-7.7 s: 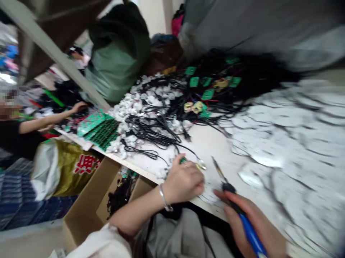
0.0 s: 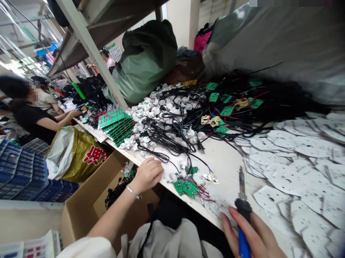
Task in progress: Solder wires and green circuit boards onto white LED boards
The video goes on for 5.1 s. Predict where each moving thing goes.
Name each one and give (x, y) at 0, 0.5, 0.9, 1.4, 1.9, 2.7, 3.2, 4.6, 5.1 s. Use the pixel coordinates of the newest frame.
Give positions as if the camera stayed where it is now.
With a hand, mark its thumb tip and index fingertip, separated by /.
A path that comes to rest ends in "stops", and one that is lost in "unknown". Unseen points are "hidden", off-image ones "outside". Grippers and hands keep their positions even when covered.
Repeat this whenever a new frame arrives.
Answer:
blue soldering iron: (244, 237) (246, 241) (247, 246) (240, 241) (244, 235) outside outside outside outside
white LED board: (218, 204) (218, 204) (218, 204) (218, 204) (229, 208) (241, 210) stops
small white motor with wires: (152, 156) (172, 158) (177, 161) (180, 170) (202, 176) (200, 175) stops
left hand: (161, 172)/(166, 173) (175, 161)/(173, 162) (174, 160)/(174, 164) (189, 168)/(189, 173) (223, 202)/(225, 207) (221, 204)/(223, 210) stops
right hand: (227, 216)/(234, 208) (228, 216)/(234, 208) (229, 216)/(232, 208) (229, 211)/(226, 203) (233, 211)/(232, 200) outside/(288, 257) outside/(280, 253) outside/(279, 254) outside/(277, 255)

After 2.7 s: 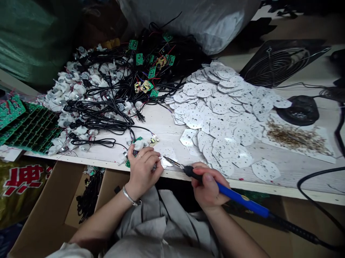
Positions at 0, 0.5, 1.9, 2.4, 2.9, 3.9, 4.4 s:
blue soldering iron: (229, 193) (226, 191) (227, 192) (226, 195) (288, 223) outside outside
right hand: (204, 174)/(194, 172) (201, 172)/(190, 172) (202, 173)/(191, 172) (202, 175)/(190, 174) (248, 188)/(231, 181) outside outside/(342, 150)

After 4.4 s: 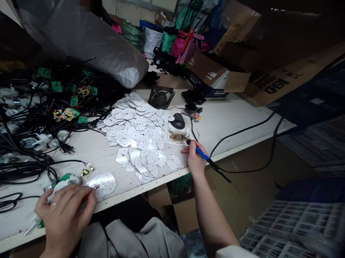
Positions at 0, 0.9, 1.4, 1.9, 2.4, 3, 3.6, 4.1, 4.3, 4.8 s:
blue soldering iron: (201, 153) (154, 198) (152, 196) (154, 196) (126, 202) (122, 204) (124, 207) (126, 204) (143, 199) (151, 197)
left hand: (90, 191)/(90, 192) (96, 189)/(98, 193) (97, 189)/(99, 193) (96, 189)/(99, 192) (98, 190)/(99, 192) (96, 189)/(98, 193) (94, 190)/(96, 193) stops
right hand: (192, 141)/(191, 141) (138, 188)/(130, 190) (136, 188)/(128, 191) (137, 187)/(130, 189) (115, 194)/(108, 186) (109, 195)/(103, 187) (109, 199)/(104, 191) (111, 197)/(105, 190) (127, 192)/(121, 187) (133, 190)/(125, 193)

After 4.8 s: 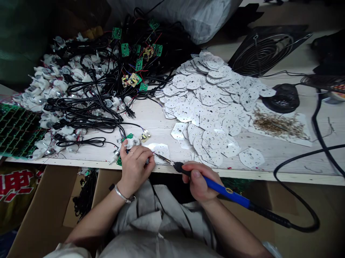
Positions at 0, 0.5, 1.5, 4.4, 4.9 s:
blue soldering iron: (218, 188) (220, 189) (241, 155) hidden (175, 171)
right hand: (193, 170)/(180, 169) (195, 170)/(182, 168) (219, 147)/(232, 135) unknown

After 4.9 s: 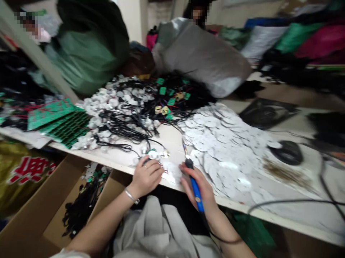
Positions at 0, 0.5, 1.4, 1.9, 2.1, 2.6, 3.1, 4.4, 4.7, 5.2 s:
blue soldering iron: (196, 190) (194, 191) (195, 192) (210, 194) (213, 196) (215, 199) (216, 198) (220, 204) (204, 195) (221, 200)
white LED board: (171, 172) (171, 172) (171, 172) (171, 172) (171, 172) (171, 172) (171, 172) (171, 172) (179, 176) (183, 175)
green and tan circuit board with cord: (165, 110) (165, 110) (165, 110) (165, 110) (167, 110) (171, 107) hidden (161, 153) (165, 154) (166, 153)
left hand: (162, 173)/(166, 171) (164, 174)/(166, 173) (114, 140)/(115, 140) (166, 121)/(165, 124) (163, 110)/(159, 112) (176, 97)/(172, 100) (178, 153)/(178, 157) (175, 172)/(176, 174) (179, 173)/(181, 175) (176, 171)/(176, 174)
right hand: (185, 180)/(186, 172) (180, 181)/(178, 172) (182, 181)/(183, 173) (197, 181)/(197, 174) (201, 181)/(200, 174) (203, 181)/(204, 176) (202, 181)/(204, 174) (203, 185)/(204, 179) (193, 179)/(192, 173) (204, 184)/(202, 174)

